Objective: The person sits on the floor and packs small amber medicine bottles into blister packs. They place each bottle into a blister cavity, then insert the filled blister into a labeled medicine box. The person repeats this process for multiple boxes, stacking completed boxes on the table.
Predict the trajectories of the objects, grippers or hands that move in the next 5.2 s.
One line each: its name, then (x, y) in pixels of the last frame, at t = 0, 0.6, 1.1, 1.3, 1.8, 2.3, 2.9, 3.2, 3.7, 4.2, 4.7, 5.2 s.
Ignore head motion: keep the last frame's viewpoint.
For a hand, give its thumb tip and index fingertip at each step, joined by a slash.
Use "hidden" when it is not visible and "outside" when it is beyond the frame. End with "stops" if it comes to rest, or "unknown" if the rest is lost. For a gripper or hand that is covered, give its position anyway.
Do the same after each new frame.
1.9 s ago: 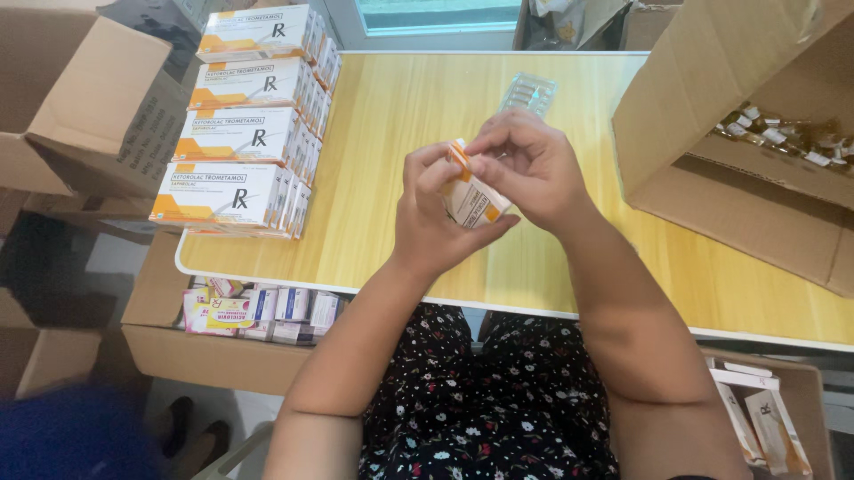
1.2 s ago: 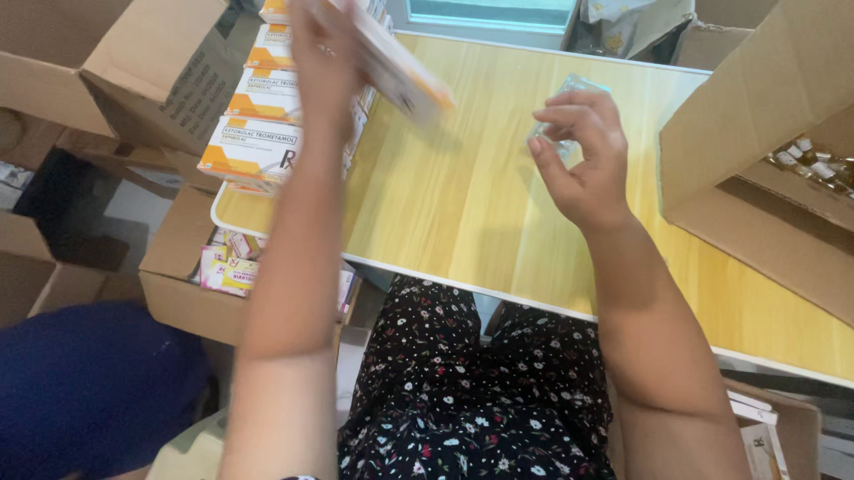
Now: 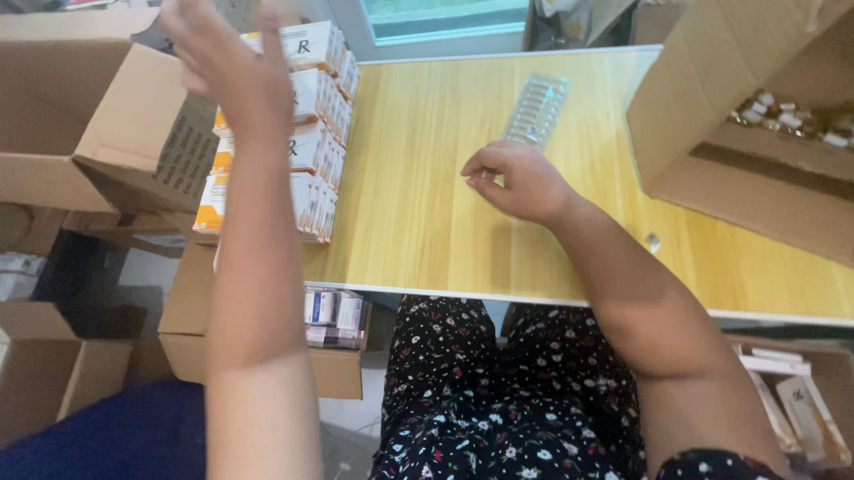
clear plastic blister tray: (536, 112) (542, 119) (510, 132) (527, 133) (517, 142) (517, 143) (524, 144) (524, 144) (522, 141) (493, 163) (469, 154) (437, 132)
clear plastic blister tray: (536, 112) (542, 119) (511, 131) (528, 133) (517, 140) (516, 142) (521, 142) (521, 142) (523, 138) (509, 147) (527, 140) (586, 100)
left hand: (265, 6)/outside (456, 156)/(451, 150) (516, 180)/(499, 120) (526, 187)/(507, 117) (516, 187)/(490, 125) (514, 181)/(486, 129) (504, 185)/(486, 121) (496, 179)/(486, 126) (490, 177)/(476, 136) (462, 163)/(453, 142) (432, 157)/(427, 139) (405, 158)/(388, 137)
right hand: (472, 181)/(470, 175) (532, 172)/(542, 149) (511, 163)/(512, 162) (512, 167)/(512, 165) (511, 167)/(510, 165) (517, 184)/(520, 177) (510, 186)/(520, 180) (510, 188)/(519, 185) (502, 190)/(511, 191) (526, 167)/(539, 175) (566, 149)/(573, 151) (622, 127)/(632, 133)

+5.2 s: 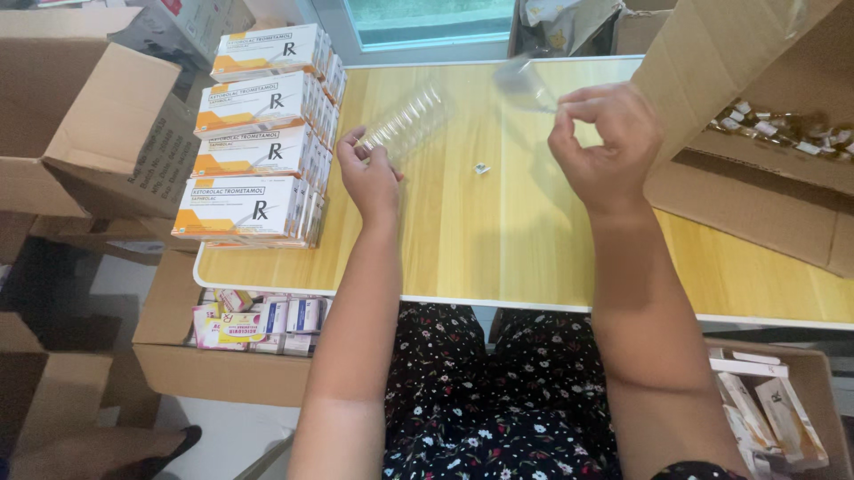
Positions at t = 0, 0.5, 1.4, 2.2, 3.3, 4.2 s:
clear plastic blister tray: (524, 87) (465, 171) (469, 196) (462, 205) (481, 184) (492, 184)
left hand: (382, 153)/(365, 134) (379, 147)/(367, 126) (452, 196)/(444, 197) (445, 205)/(452, 190) (481, 217)/(457, 159) (480, 213)/(468, 166)
right hand: (563, 110)/(571, 115) (521, 173)/(516, 170) (489, 159)/(503, 155) (492, 163)/(535, 78) (497, 129)/(492, 99) (663, 78)/(670, 69)

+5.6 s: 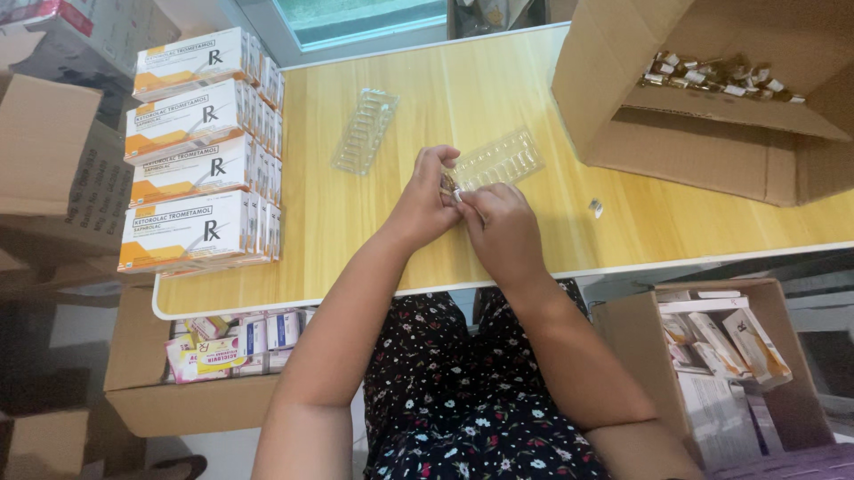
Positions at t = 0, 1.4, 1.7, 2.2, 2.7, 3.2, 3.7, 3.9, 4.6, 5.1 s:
clear plastic blister tray: (492, 163) (504, 171) (505, 177) (503, 185) (504, 185) (484, 177) (482, 181) (493, 187) (473, 189) (476, 189)
amber ampoule with white label: hidden hidden (553, 185) (461, 195) (456, 195) (445, 190) stops
amber ampoule with white label: hidden hidden hidden hidden hidden hidden hidden (794, 53) (458, 189) (460, 186)
left hand: (462, 207)/(455, 155) (475, 204)/(470, 157) (475, 213)/(471, 160) (466, 219)/(472, 165) (469, 217)/(475, 165) (449, 214)/(452, 157) (450, 213)/(452, 159) (461, 208)/(465, 163) (465, 211)/(472, 169) (465, 206)/(466, 165)
right hand: (463, 206)/(464, 200) (712, 65)/(712, 43) (561, 197)/(571, 200) (471, 211)/(470, 207) (472, 225)/(461, 205) (681, 48)/(676, 16) (715, 37)/(717, 24) (797, 86)/(790, 73) (464, 195)/(465, 175) (468, 193)/(473, 184)

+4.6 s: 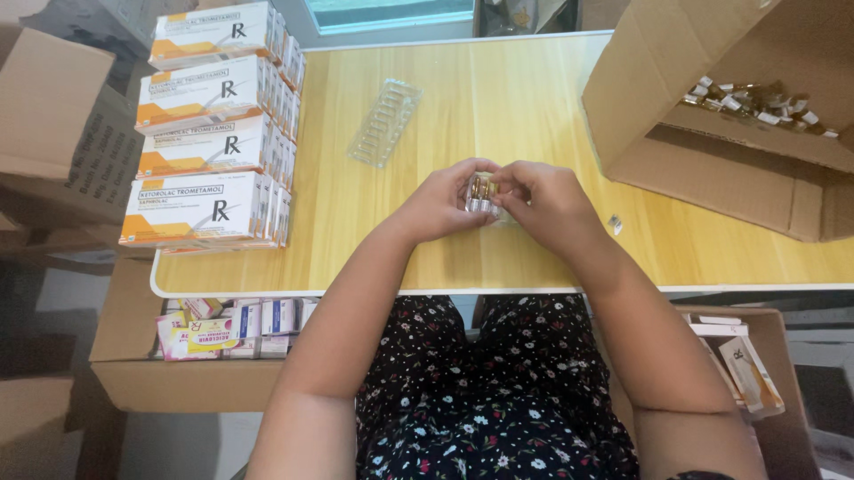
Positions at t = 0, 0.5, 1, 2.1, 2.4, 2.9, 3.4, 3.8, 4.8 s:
clear plastic blister tray: (504, 196) (506, 196) (509, 207) (521, 216) (514, 214) (508, 212) (516, 205) stops
amber ampoule with white label: (491, 195) (497, 192) (511, 204) stops
amber ampoule with white label: hidden hidden hidden (528, 216) (502, 202) (510, 203) (525, 205) stops
left hand: (496, 218)/(504, 175) (494, 213)/(496, 170) (487, 212)/(481, 179) (499, 217)/(508, 181) (501, 224)/(502, 180) (498, 222)/(494, 178) (499, 217)/(489, 178) (494, 221)/(485, 181) (499, 241)/(505, 176)
right hand: (496, 201)/(497, 181) (500, 200)/(507, 190) (672, 78)/(697, 69) (545, 214)/(535, 206) (514, 205)/(511, 193) (506, 205)/(513, 190) (704, 58)/(709, 38) (657, 63)/(683, 67) (512, 197)/(527, 200)

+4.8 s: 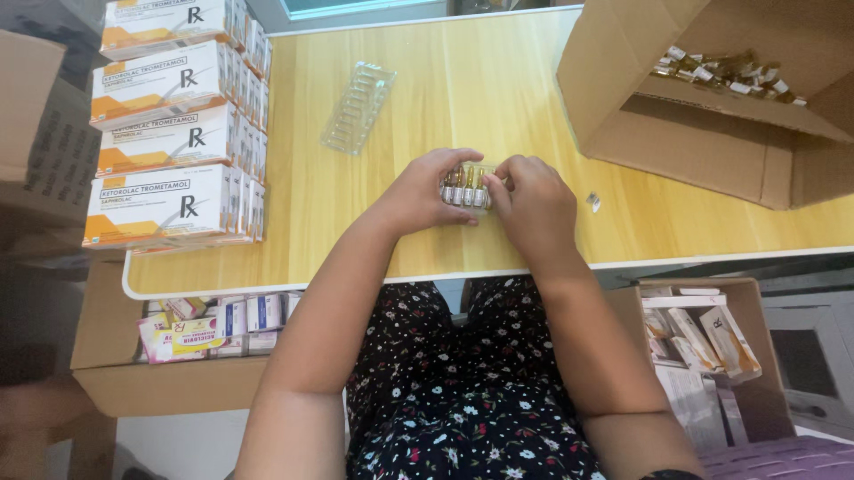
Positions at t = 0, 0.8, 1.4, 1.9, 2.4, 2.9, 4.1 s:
amber ampoule with white label: (487, 191) (513, 193) stops
left hand: (474, 225)/(479, 158) (471, 207)/(470, 149) (479, 219)/(472, 164) (480, 222)/(482, 160) (487, 226)/(488, 194) (488, 227)/(492, 192) (473, 230)/(489, 193)
right hand: (486, 180)/(501, 182) (609, 135)/(612, 141) (646, 51)/(646, 37) outside (507, 201)/(514, 193) (503, 205)/(507, 170) (621, 67)/(630, 60)

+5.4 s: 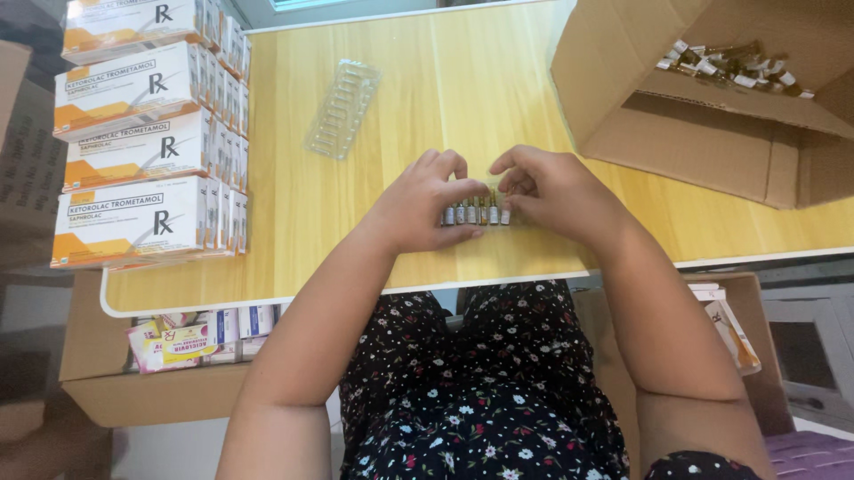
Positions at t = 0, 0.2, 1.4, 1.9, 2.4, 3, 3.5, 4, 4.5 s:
clear plastic blister tray: (487, 204) (486, 203) (481, 198) (477, 200) (478, 201) (481, 200) (475, 200) stops
amber ampoule with white label: (506, 211) (503, 209) (487, 202) stops
amber ampoule with white label: hidden hidden hidden hidden hidden (688, 37) (497, 200) (493, 198) (489, 199)
left hand: (476, 235)/(483, 196) (474, 236)/(481, 197) (467, 227)/(470, 191) (467, 230)/(465, 177) (467, 232)/(465, 184) (468, 234)/(463, 192) (467, 234)/(470, 182) (460, 232)/(484, 188) (458, 234)/(475, 189)
right hand: (505, 202)/(497, 175) (503, 213)/(498, 175) (603, 47)/(616, 33) (598, 37)/(618, 22) (616, 61)/(634, 48) (704, 43)/(710, 43) (494, 210)/(501, 205) (493, 216)/(499, 208) (619, 63)/(626, 37)

